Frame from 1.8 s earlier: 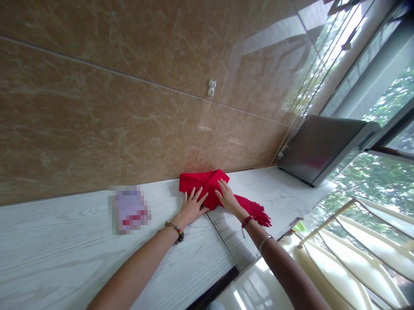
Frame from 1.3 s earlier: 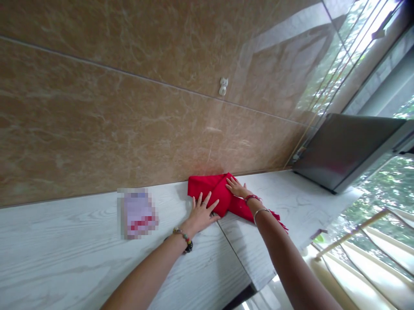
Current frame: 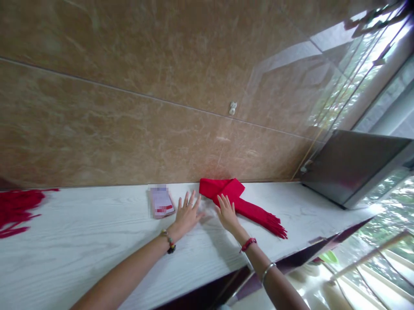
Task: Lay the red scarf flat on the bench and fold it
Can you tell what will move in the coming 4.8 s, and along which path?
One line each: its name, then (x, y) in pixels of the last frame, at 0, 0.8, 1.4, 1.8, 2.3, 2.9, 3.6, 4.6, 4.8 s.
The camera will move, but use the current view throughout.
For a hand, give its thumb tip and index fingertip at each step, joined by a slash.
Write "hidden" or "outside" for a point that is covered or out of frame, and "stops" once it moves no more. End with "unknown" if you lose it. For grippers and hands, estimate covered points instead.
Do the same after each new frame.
red fringed scarf: (16, 209) (16, 209) (16, 209) (16, 209) outside (40, 231) (108, 235) (126, 239) (124, 239)
left hand: (204, 212)/(200, 196) (104, 225)/(99, 212) outside outside outside outside (108, 230)/(114, 210) (121, 229)/(129, 225) (122, 229)/(126, 222)
right hand: (215, 206)/(216, 196) (165, 219)/(166, 205) (54, 211)/(59, 199) outside outside (89, 165)/(94, 172) (139, 225)/(142, 223) (146, 225)/(138, 223) (143, 227)/(135, 220)

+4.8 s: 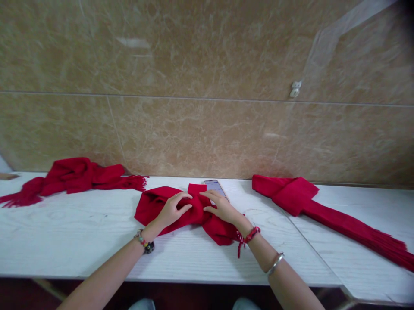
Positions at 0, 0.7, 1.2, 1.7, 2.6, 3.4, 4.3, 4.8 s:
left hand: (191, 204)/(192, 199) (189, 202)/(189, 199) (192, 203)/(192, 203) (187, 199)/(185, 197) (186, 197)/(183, 196) (200, 224)/(205, 228) (184, 201)/(188, 202) (146, 177)/(147, 177)
right hand: (205, 207)/(198, 200) (212, 196)/(209, 193) (204, 202)/(201, 197) (205, 200)/(204, 205) (211, 199)/(211, 203) (210, 199)/(202, 191) (210, 202)/(213, 204) (218, 194)/(220, 194)

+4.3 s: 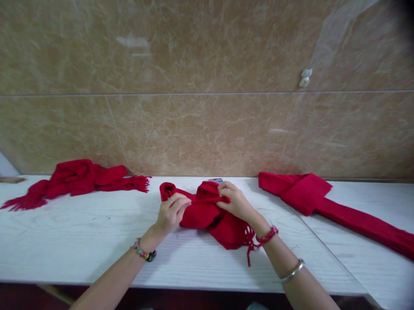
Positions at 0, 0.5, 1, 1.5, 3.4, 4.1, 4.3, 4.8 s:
red fringed scarf: (206, 214) (200, 211) (205, 199) (199, 217) (194, 198) (200, 217) stops
left hand: (188, 202)/(191, 203) (147, 178)/(148, 178) (145, 176)/(147, 176) (145, 185)/(149, 182) (153, 171)/(154, 168) (198, 200)/(204, 193) (197, 197)/(203, 197) (192, 191)/(192, 197)
right hand: (215, 202)/(218, 205) (224, 194)/(226, 194) (250, 178)/(252, 177) (216, 207)/(217, 206) (232, 183)/(230, 182) (216, 201)/(211, 192) (217, 201)/(214, 197) (240, 185)/(238, 185)

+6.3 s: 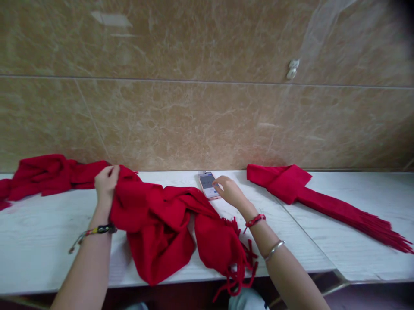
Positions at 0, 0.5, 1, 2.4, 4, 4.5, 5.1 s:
red fringed scarf: (178, 220) (183, 227) (187, 222) (187, 222) (184, 215) (175, 207) (172, 207)
left hand: (123, 166)/(125, 170) (172, 199)/(181, 187) (188, 186)/(190, 183) (186, 209)/(186, 193) (170, 192)/(172, 193) unknown
right hand: (218, 186)/(212, 186) (224, 186)/(213, 183) (216, 181)/(210, 176) (217, 180)/(216, 173) (230, 203)/(225, 198) (229, 198)/(227, 199) (182, 212)/(176, 196)

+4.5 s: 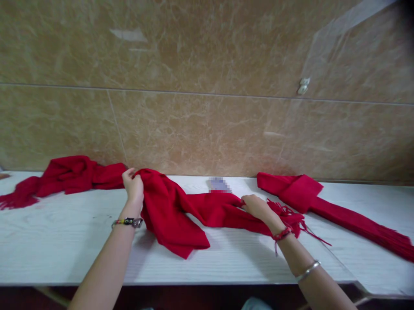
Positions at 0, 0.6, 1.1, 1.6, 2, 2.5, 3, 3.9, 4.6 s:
red fringed scarf: (188, 211) (185, 211) (187, 204) (187, 199) (189, 210) (190, 208) (191, 206) (185, 213) (184, 208)
right hand: (243, 205)/(240, 205) (199, 215)/(193, 199) (203, 214)/(197, 200) (220, 188)/(221, 192) (216, 191)/(215, 192) (214, 225)/(208, 212) (222, 198)/(220, 188) (213, 204)/(213, 205) (218, 195)/(220, 198)

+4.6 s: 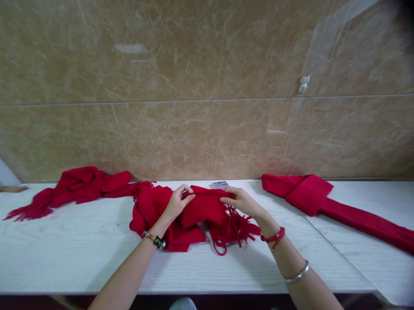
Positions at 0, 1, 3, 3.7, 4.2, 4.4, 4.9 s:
red fringed scarf: (189, 214) (190, 223) (183, 205) (170, 212) stops
left hand: (195, 195)/(191, 195) (203, 211)/(201, 212) (196, 179)/(199, 179) (189, 196)/(192, 196) stops
right hand: (221, 200)/(224, 202) (210, 210)/(209, 209) (229, 185)/(225, 184) (228, 184)/(224, 184) (229, 186)/(226, 181) stops

